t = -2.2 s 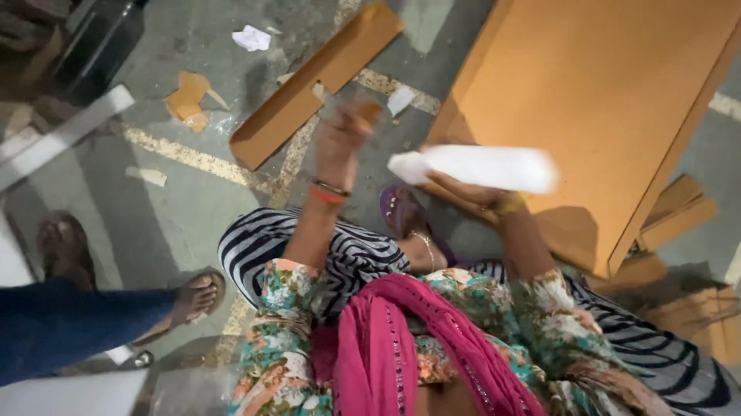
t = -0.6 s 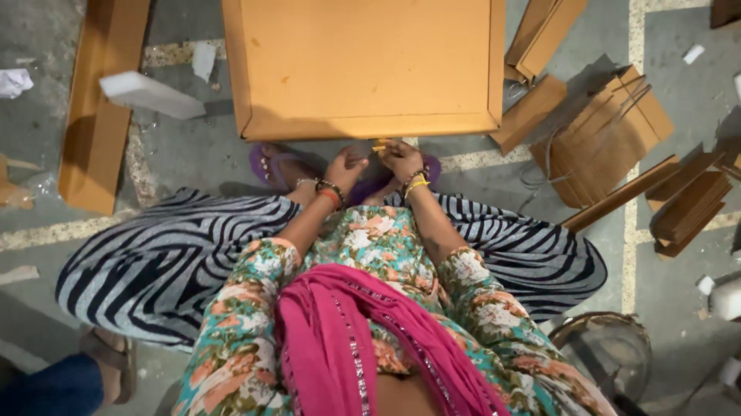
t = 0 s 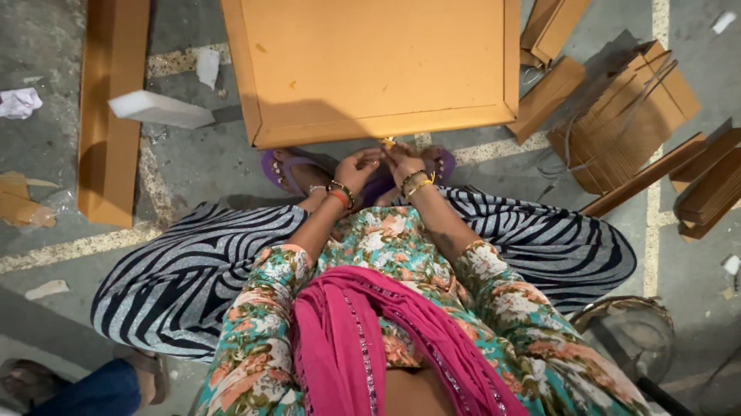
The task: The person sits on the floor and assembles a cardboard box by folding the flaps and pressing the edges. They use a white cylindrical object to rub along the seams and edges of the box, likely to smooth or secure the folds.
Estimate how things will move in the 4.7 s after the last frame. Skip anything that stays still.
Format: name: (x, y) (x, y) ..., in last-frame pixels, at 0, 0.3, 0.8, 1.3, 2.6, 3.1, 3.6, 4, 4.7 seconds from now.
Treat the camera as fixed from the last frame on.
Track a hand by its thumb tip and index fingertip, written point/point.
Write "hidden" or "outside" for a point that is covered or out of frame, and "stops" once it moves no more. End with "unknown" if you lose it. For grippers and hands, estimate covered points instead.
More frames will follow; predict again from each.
left hand: (377, 162)/(380, 150) (382, 167)/(377, 152) (383, 162)/(372, 148) (380, 158)/(379, 142) (375, 148)/(372, 133) (377, 141)/(383, 122) (380, 136)/(387, 123) (382, 137)/(387, 124) (390, 134)/(389, 128)
right hand: (391, 143)/(393, 137) (389, 142)/(392, 134) (392, 154)/(394, 141) (387, 157)/(395, 149) (389, 135)/(398, 128) (389, 139)/(401, 136) (391, 133)/(395, 132) (394, 129)/(385, 126) (399, 118)/(381, 113)

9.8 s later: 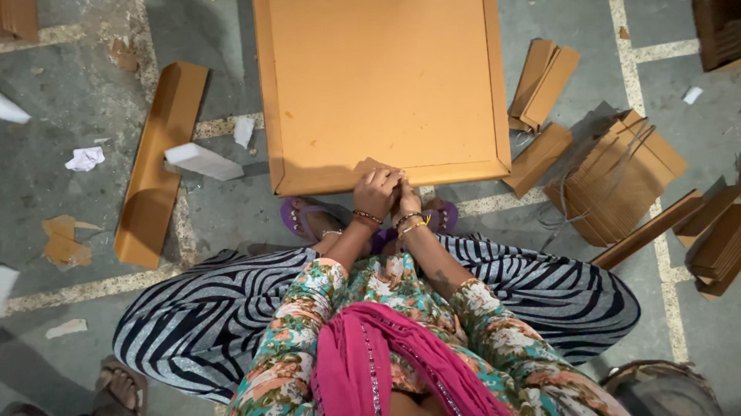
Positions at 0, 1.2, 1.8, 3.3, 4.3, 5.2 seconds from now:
left hand: (397, 183)/(400, 174) (398, 188)/(399, 174) (398, 183)/(400, 171) (393, 189)/(401, 158) (402, 175)/(403, 164) (399, 179)/(396, 167)
right hand: (405, 175)/(396, 173) (404, 178)/(395, 175) (405, 176)/(396, 174) (414, 184)/(406, 182) (411, 169)/(386, 162) (411, 169)/(385, 163)

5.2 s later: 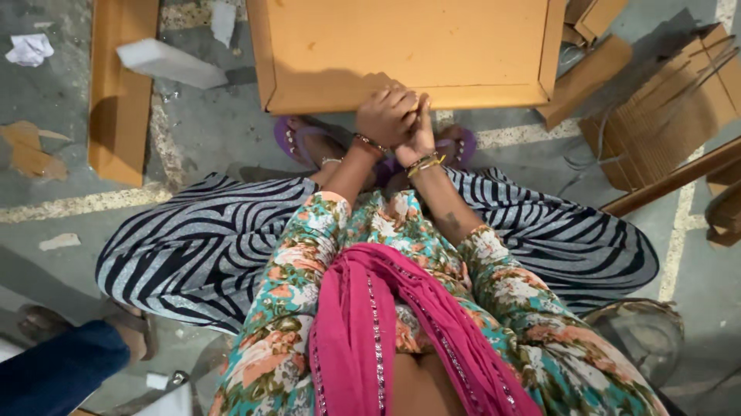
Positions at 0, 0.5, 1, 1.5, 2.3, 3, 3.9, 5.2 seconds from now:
folded cardboard strip: (600, 16) (600, 16) (600, 16) (600, 16) (600, 16) (600, 16) outside (602, 35)
small stack of cardboard strips: (577, 17) (577, 17) (577, 17) (577, 17) (577, 17) (577, 17) outside (567, 46)
left hand: (414, 114)/(412, 99) (411, 115)/(412, 97) (407, 100)/(412, 86) (409, 108)/(406, 93) (361, 56)/(362, 52) (360, 60)/(362, 61) (399, 127)/(393, 116) (379, 135)/(379, 129)
right hand: (429, 102)/(399, 93) (418, 104)/(398, 92) (438, 111)/(410, 106) (424, 105)/(400, 98) (556, 121)/(591, 94) (574, 118)/(577, 114) (577, 34)/(644, 1) (590, 41)/(608, 45)

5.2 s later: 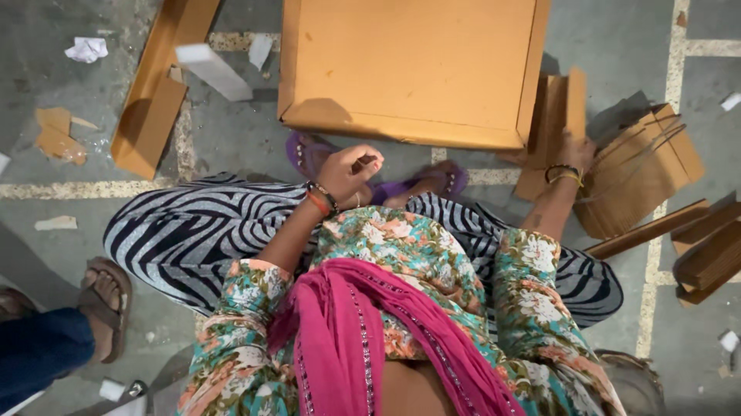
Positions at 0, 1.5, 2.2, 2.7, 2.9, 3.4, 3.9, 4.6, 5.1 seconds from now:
white foam stick: (213, 72) (210, 8) outside outside outside outside outside outside outside
folded cardboard strip: (575, 110) (347, 89) (329, 81) (330, 85) (334, 80) (329, 80) (338, 84) (341, 85) (316, 80)
left hand: (376, 164)/(377, 159) (362, 127)/(331, 100) (336, 133)/(306, 110) (335, 135)/(308, 111) (339, 134)/(313, 111) (348, 139)/(311, 108) (350, 140)/(325, 110) (353, 143)/(329, 113) (322, 126)/(293, 105)
right hand: (567, 120)/(581, 126) (226, 26)/(250, 21) unknown

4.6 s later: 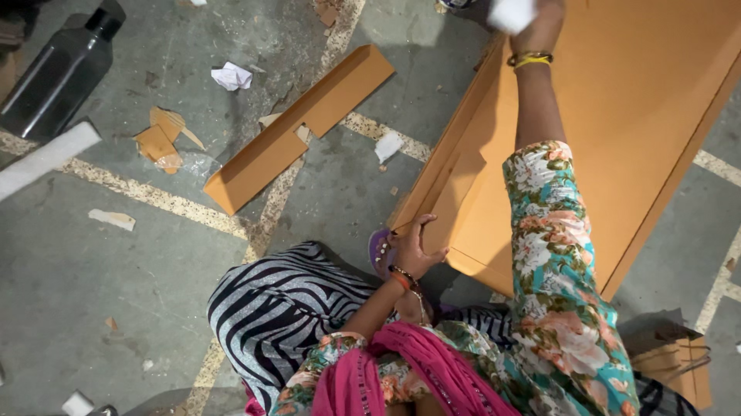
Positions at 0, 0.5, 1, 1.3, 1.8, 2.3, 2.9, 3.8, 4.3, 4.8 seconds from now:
white foam stick: (512, 12) (596, 7) (558, 24) (533, 35) (491, 171) (528, 193) (555, 198) (705, 315) outside (709, 261)
folded cardboard strip: (452, 200) (432, 188) (431, 183) (423, 180) (383, 143) (431, 149) (452, 153) (555, 244) (676, 294) (666, 289)
left hand: (446, 251)/(432, 218) (426, 228)/(401, 200) (412, 220)/(408, 211) (399, 209)/(399, 200) (365, 189)/(369, 172) (398, 193)/(403, 179) (439, 205)/(433, 181) (543, 273)/(538, 236) (627, 306)/(636, 278) (618, 295)/(617, 289)
right hand: (522, 2)/(526, 6) outside unknown

